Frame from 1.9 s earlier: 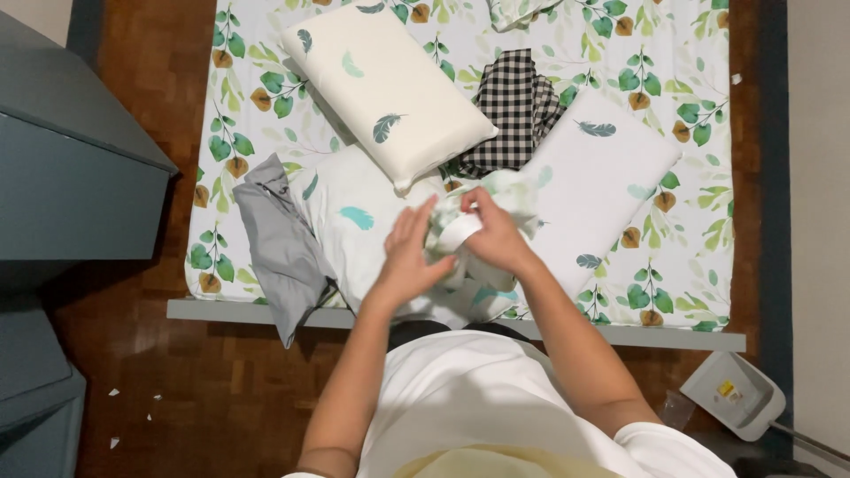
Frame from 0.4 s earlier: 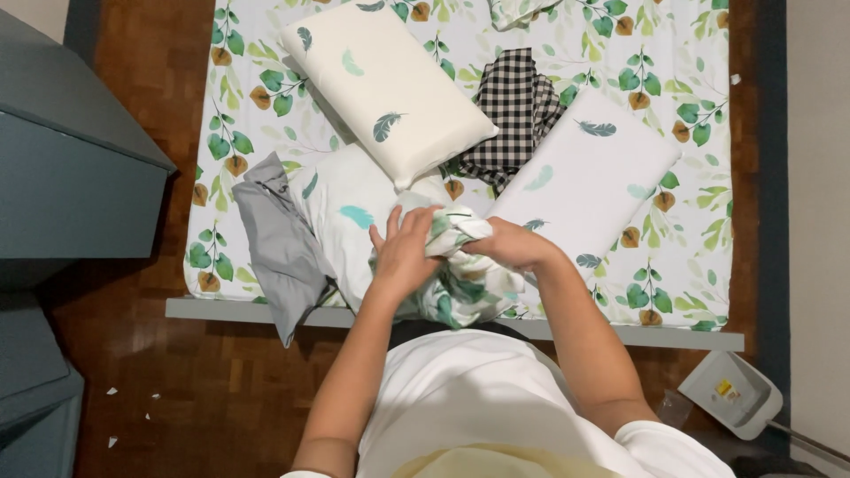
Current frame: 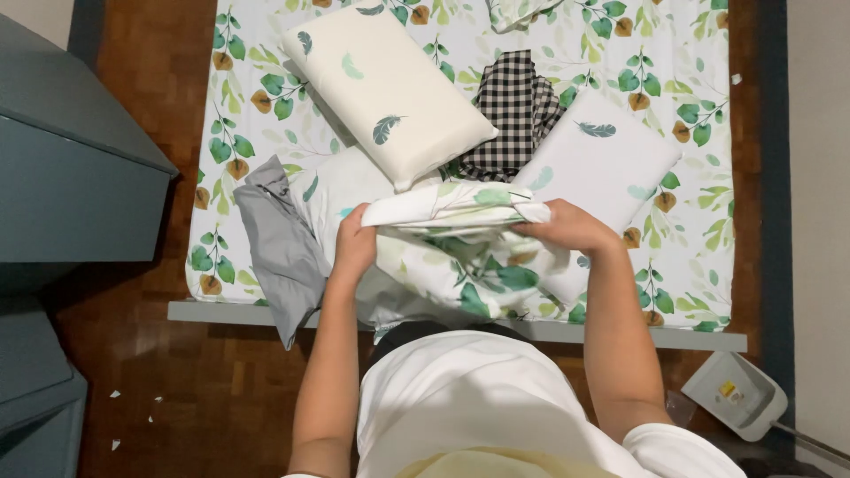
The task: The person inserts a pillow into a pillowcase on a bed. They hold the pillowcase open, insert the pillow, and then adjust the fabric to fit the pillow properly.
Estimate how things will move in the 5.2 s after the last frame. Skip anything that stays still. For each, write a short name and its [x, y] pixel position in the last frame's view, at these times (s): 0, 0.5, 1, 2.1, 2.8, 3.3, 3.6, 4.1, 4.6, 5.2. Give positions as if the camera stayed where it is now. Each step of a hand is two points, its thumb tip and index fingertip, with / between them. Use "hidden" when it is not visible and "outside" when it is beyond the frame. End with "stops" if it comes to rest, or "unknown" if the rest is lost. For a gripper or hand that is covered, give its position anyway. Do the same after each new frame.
white leaf-print pillowcase: [454, 242] [444, 238] [465, 231] [429, 219] [481, 185] [431, 196] [436, 198] [442, 210] [437, 232] [398, 225]
left hand: [370, 219]/[386, 211] [449, 266]/[468, 253] [388, 224]/[368, 189] [473, 222]/[473, 195] [433, 231]/[443, 235] [407, 209]/[419, 193] [344, 218]/[363, 204] [442, 250]/[398, 194] [396, 240]/[426, 208] [359, 214]/[365, 199]
right hand: [515, 231]/[524, 227] [446, 243]/[453, 221] [520, 202]/[508, 175] [468, 211]/[462, 194] [547, 158]/[585, 120] [468, 231]/[468, 206] [528, 151]/[522, 145] [472, 196]/[458, 181] [456, 243]/[459, 206] [432, 260]/[442, 263]

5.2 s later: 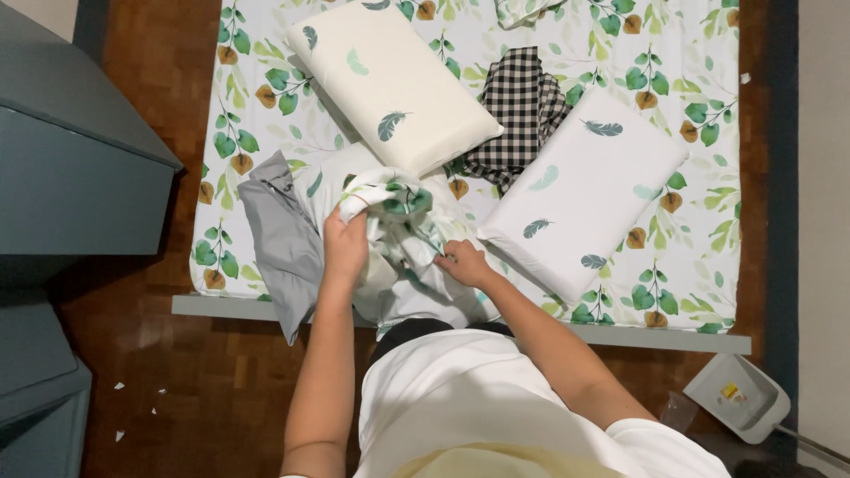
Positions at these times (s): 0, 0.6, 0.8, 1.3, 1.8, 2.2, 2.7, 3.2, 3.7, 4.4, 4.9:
white leaf-print pillowcase: [401, 223] [424, 238] [427, 244] [451, 236] [428, 239] [435, 237] [413, 240] [435, 243] [422, 242] [446, 238] [420, 240]
left hand: [362, 211]/[368, 196] [416, 240]/[409, 212] [419, 270]/[417, 231] [410, 277]/[417, 255] [408, 234]/[418, 217] [409, 271]/[404, 243] [374, 213]/[386, 208] [410, 241]/[421, 226] [415, 233]/[409, 212] [422, 260]/[419, 251] [382, 247]/[357, 211]
right hand: [435, 258]/[445, 262] [438, 225]/[448, 217] [437, 257]/[437, 193] [495, 178]/[508, 181] [450, 261]/[436, 186] [470, 184]/[486, 193] [446, 262]/[455, 242] [453, 203]/[471, 189] [455, 258]/[460, 236] [476, 203]/[470, 177] [467, 258]/[464, 238]

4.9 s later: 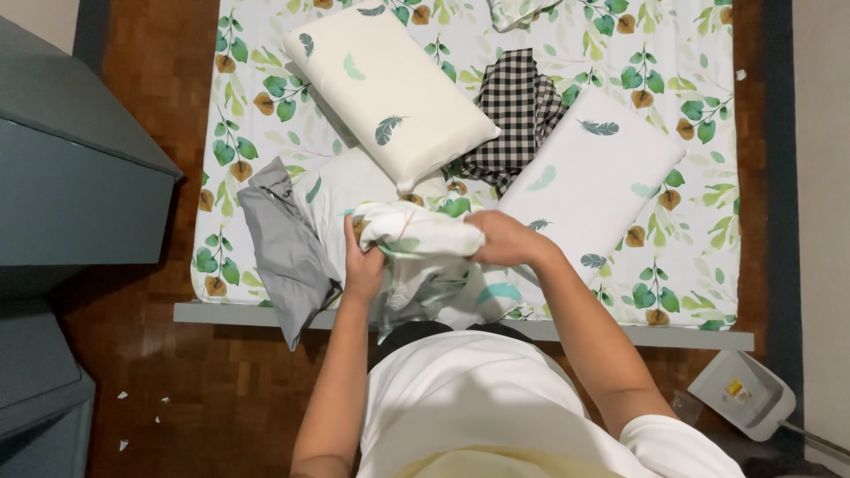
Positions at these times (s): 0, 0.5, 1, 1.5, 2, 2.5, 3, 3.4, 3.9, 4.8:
white leaf-print pillowcase: [418, 243] [450, 222] [440, 225] [445, 228] [444, 234] [418, 223] [452, 223] [441, 225] [427, 215] [434, 218]
left hand: [382, 250]/[356, 215] [446, 299]/[425, 240] [421, 234]/[428, 212] [415, 253]/[417, 240] [403, 245]/[403, 235] [329, 226]/[326, 220] [434, 278]/[401, 219] [425, 229]/[436, 214] [377, 238]/[375, 217] [427, 225]/[423, 201]
right hand: [466, 260]/[462, 240] [479, 187]/[492, 189] [460, 219]/[462, 196] [466, 207]/[475, 208] [475, 211]/[484, 209] [498, 232]/[498, 219] [484, 188]/[502, 192] [448, 242]/[453, 227] [479, 193]/[484, 199] [461, 206]/[458, 208]

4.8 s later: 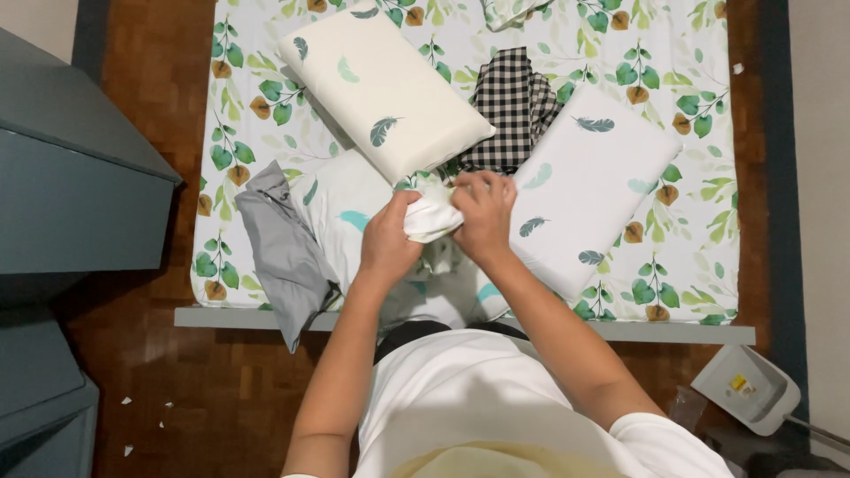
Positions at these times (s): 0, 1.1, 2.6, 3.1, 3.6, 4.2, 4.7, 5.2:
white leaf-print pillowcase: [432, 216] [438, 216] [427, 236] [453, 248] [450, 224] [431, 240] [438, 211] [437, 231]
left hand: [425, 224]/[421, 200] [380, 241]/[376, 220] [444, 298]/[427, 247] [414, 258]/[402, 230] [378, 251]/[373, 227] [395, 223]/[414, 230] [397, 238]/[379, 218] [362, 235]/[351, 236]
right hand: [459, 204]/[456, 206] [494, 170]/[511, 162] [462, 278]/[458, 266] [518, 181]/[532, 201] [512, 215]/[523, 193] [455, 255]/[453, 234] [474, 214]/[475, 194] [511, 192]/[521, 190]

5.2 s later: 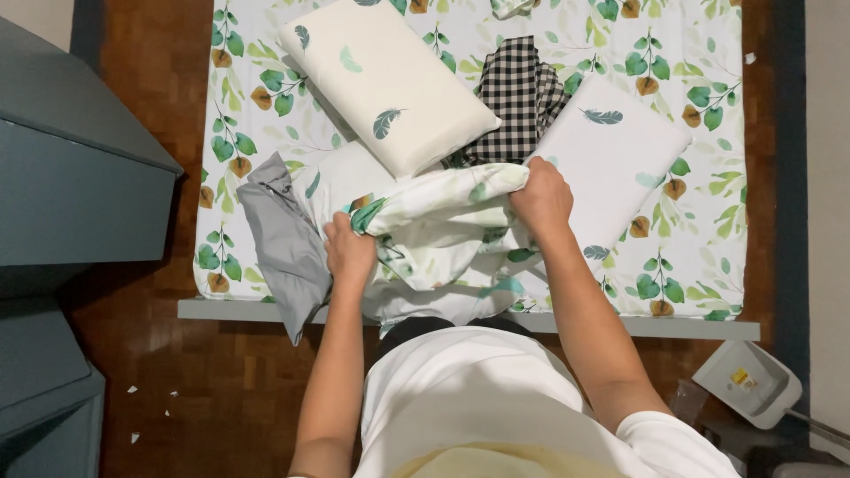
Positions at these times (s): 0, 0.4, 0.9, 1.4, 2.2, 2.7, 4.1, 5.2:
white leaf-print pillowcase: [441, 222] [436, 237] [441, 242] [452, 199] [444, 180] [455, 229] [453, 248] [449, 245]
left hand: [365, 225]/[353, 226] [350, 254]/[347, 258] [347, 269]/[340, 272] [359, 240]/[363, 240] [367, 245]/[360, 244] [361, 248]/[342, 238] [353, 263]/[371, 259] [434, 238]/[430, 242]
right hand: [516, 182]/[527, 180] [516, 174]/[518, 170] [520, 188]/[532, 184] [545, 153]/[554, 155] [525, 215]/[531, 211] [542, 202]/[544, 182] [546, 243]/[548, 237] [524, 246]/[526, 227]

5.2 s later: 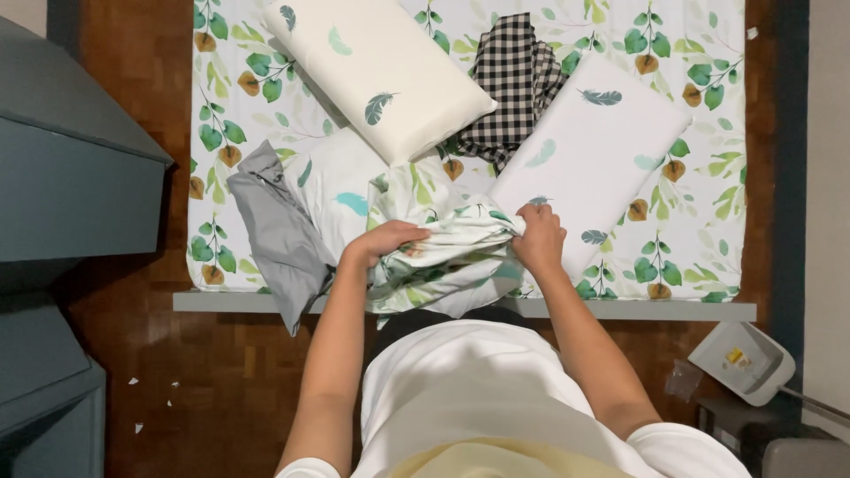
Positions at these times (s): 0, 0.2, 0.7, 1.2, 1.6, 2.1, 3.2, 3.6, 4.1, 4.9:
white leaf-print pillowcase: [442, 239] [451, 242] [457, 253] [456, 249] [460, 249] [473, 235] [445, 219] [454, 224] [458, 236] [473, 244]
left hand: [426, 233]/[423, 236] [407, 222]/[393, 193] [373, 264]/[369, 255] [362, 231]/[359, 228] [424, 207]/[418, 196] [448, 234]/[422, 182] [469, 258]/[465, 249] [434, 259]/[442, 237] [434, 242]/[426, 251] [428, 253]/[421, 233]
right hand: [518, 237]/[519, 219] [528, 235]/[526, 224] [543, 264]/[533, 264] [535, 248]/[542, 264] [448, 251]/[459, 209] [485, 204]/[470, 195] [491, 263]/[496, 215] [508, 251]/[499, 249] [514, 228]/[522, 215] [501, 249]/[491, 253]

